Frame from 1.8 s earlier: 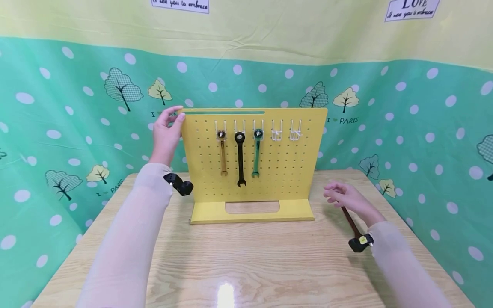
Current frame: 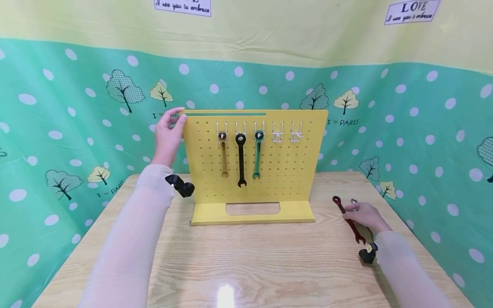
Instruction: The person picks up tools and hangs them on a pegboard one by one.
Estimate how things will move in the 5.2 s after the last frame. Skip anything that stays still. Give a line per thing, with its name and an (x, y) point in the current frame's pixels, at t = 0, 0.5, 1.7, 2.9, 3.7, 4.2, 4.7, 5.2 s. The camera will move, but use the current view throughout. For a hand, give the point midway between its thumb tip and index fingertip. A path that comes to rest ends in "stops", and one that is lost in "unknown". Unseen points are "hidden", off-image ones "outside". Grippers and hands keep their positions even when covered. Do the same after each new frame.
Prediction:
red combination wrench: (349, 220) (348, 220) (350, 220) (332, 199) (298, 176) (286, 166) (282, 164) (279, 162)
right hand: (345, 214) (345, 215) (344, 213) (326, 191) (294, 167) (282, 156) (278, 155) (276, 156)

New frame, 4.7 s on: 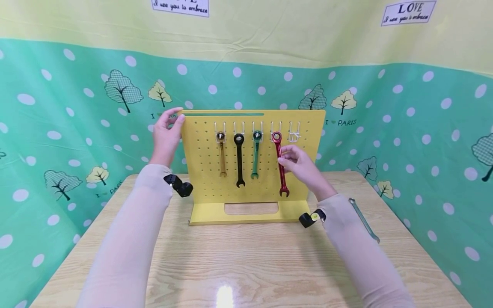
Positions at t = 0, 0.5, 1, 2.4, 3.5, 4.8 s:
red combination wrench: (280, 164) (277, 162) (275, 159) stops
right hand: (277, 155) (274, 155) (273, 155) (294, 168) (352, 201) (359, 214)

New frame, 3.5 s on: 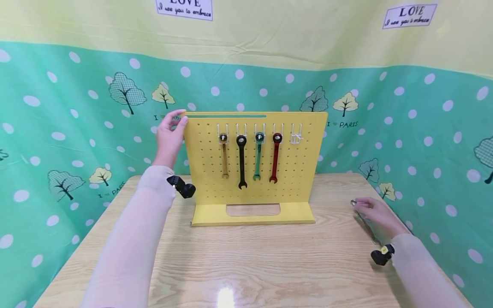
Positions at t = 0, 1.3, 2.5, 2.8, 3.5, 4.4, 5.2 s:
silver combination wrench: (366, 222) (365, 222) (365, 222) (365, 222) (349, 204) (329, 175) (310, 164)
right hand: (354, 203) (361, 216) (360, 216) (360, 215) (345, 198) (325, 166) (306, 156)

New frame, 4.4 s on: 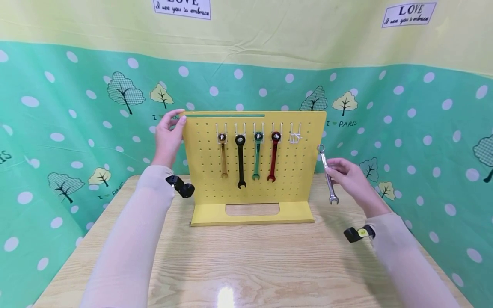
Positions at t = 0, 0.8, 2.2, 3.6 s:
silver combination wrench: (328, 175) (309, 163) (296, 160) (293, 158)
right hand: (325, 165) (305, 155) (294, 156) (299, 160)

